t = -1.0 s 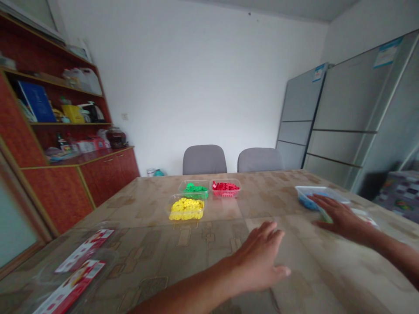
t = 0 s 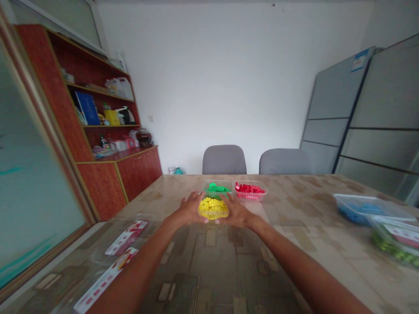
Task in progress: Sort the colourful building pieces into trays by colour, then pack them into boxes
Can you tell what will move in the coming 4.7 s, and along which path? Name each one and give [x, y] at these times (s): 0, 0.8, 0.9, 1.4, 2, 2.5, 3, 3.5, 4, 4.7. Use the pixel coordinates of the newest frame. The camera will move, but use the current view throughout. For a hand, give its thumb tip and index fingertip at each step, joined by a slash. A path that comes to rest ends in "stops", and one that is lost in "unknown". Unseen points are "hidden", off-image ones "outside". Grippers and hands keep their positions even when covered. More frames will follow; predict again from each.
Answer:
lidded box of lime-green pieces: [401, 242] [401, 242] [401, 242] outside [363, 251] stops
clear tray of yellow pieces: [213, 208] [227, 258] [233, 286] [234, 293] [235, 313] stops
clear lid with red-and-white broad bean label: [110, 275] [110, 275] [110, 275] [110, 275] [110, 275] [110, 275] [111, 277] [112, 279] outside [222, 312]
left hand: [206, 223]/[208, 194] [210, 289]/[215, 228] outside/[218, 245] outside/[219, 260] outside/[217, 263] [161, 270]/[173, 227] unknown
right hand: [217, 226]/[220, 196] [241, 299]/[228, 230] outside/[238, 241] [373, 234]/[366, 223] [329, 246]/[320, 219] outside/[229, 271] [252, 310]/[232, 283] [250, 301]/[235, 263] [249, 281]/[235, 274] [255, 270]/[242, 250]

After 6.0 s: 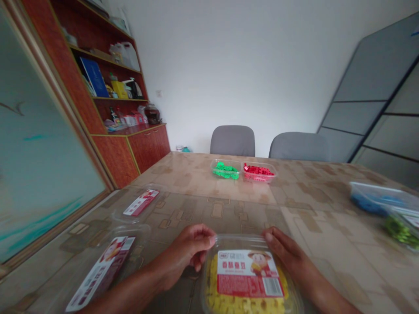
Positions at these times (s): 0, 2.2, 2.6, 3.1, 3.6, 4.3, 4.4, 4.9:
clear tray of yellow pieces: [249, 283] [254, 286] [252, 281] [249, 279] [248, 276] [242, 265] [250, 258] [297, 203]
clear lid with red-and-white broad bean label: [249, 274] [252, 274] [251, 269] [247, 268] [247, 268] [241, 259] [249, 251] [299, 197]
left hand: [218, 238]/[214, 241] outside/[252, 260] outside/[252, 259] [246, 313]/[242, 247] [242, 305]/[243, 253] [225, 278]/[237, 235] [236, 283]/[243, 227] [299, 220]/[289, 193]
right hand: [268, 235]/[267, 248] [283, 286]/[270, 258] [279, 280]/[267, 252] outside/[248, 240] outside/[242, 241] [266, 259]/[241, 238] [270, 257]/[247, 235] [310, 214]/[292, 201]

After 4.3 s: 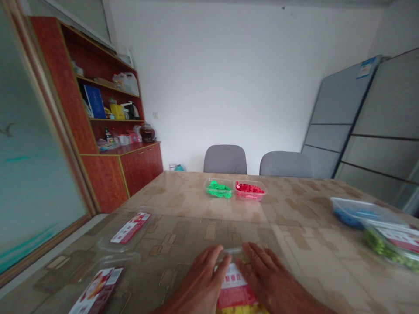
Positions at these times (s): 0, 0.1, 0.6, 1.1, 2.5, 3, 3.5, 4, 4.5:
clear tray of yellow pieces: [236, 291] [243, 283] [284, 221] [312, 211] [316, 212] stops
clear lid with red-and-white broad bean label: [234, 283] [242, 274] [285, 214] [312, 204] stops
clear tray of red pieces: [250, 190] [250, 190] [250, 190] [250, 190] [251, 189] [248, 191] [249, 191] [254, 203] [250, 205]
left hand: [219, 310]/[231, 258] [230, 313]/[236, 249] [289, 238]/[277, 210] [301, 244]/[300, 221] [226, 236]/[231, 224] [232, 238]/[239, 225] [243, 217]/[245, 198] [247, 215]/[244, 188] [246, 222]/[246, 194]
right hand: [260, 283]/[235, 261] [264, 281]/[240, 257] [299, 231]/[281, 218] [321, 216]/[309, 208] [238, 192]/[237, 185] [254, 197]/[253, 186] [255, 193]/[255, 188] [265, 209]/[263, 200] [259, 221]/[249, 189]

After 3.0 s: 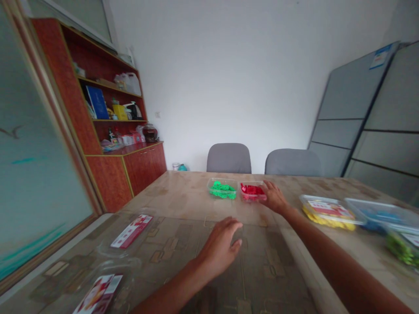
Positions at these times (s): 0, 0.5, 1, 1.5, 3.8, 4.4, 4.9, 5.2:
clear tray of red pieces: [254, 192] [255, 192] [261, 204] [257, 207] outside outside stops
small clear lid with red-and-white label: [132, 231] [132, 231] [132, 231] [132, 231] [131, 230] [145, 216] [158, 222] [167, 226]
left hand: [238, 243]/[245, 229] [250, 221]/[251, 200] [254, 218]/[250, 189] [253, 226]/[251, 195] [109, 233]/[106, 240] [124, 215]/[120, 217] unknown
right hand: [260, 198]/[259, 186] [262, 194]/[261, 188] [273, 211]/[270, 202] [267, 225]/[255, 190] [249, 307]/outside [244, 313]/outside [251, 308]/outside [247, 309]/outside

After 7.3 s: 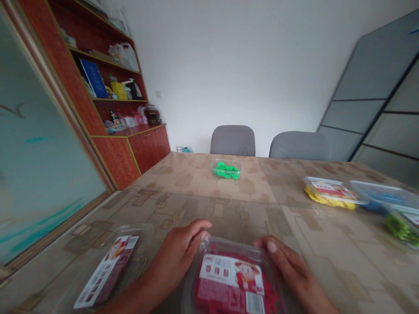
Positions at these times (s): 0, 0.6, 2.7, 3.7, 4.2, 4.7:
small clear lid with red-and-white label: [231, 282] [224, 284] [173, 213] stops
clear lid with maroon-and-white peanut label: [109, 270] [109, 270] hidden [234, 279] stops
left hand: [206, 231]/[212, 229] [201, 241]/[202, 244] unknown
right hand: [268, 245]/[257, 252] [263, 250]/[255, 253] [264, 241]/[257, 242] [265, 254]/[260, 244] [267, 247]/[260, 257] [265, 244]/[259, 256]

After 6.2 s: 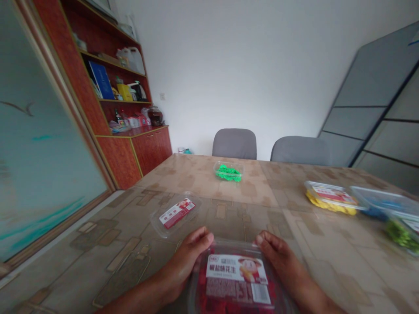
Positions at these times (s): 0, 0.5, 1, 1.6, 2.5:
clear tray of red pieces: [238, 287] [241, 291] [242, 294] [250, 286] [251, 287]
clear lid with maroon-and-white peanut label: [237, 279] [242, 290] [242, 293] [243, 249] [250, 279]
left hand: [216, 235]/[208, 247] [218, 255]/[209, 266] [215, 260]/[210, 269] [223, 239]/[221, 229] [217, 262]/[213, 259]
right hand: [255, 237]/[263, 254] [258, 242]/[265, 261] [259, 245]/[268, 264] [264, 224]/[261, 240] [276, 240]/[269, 254]

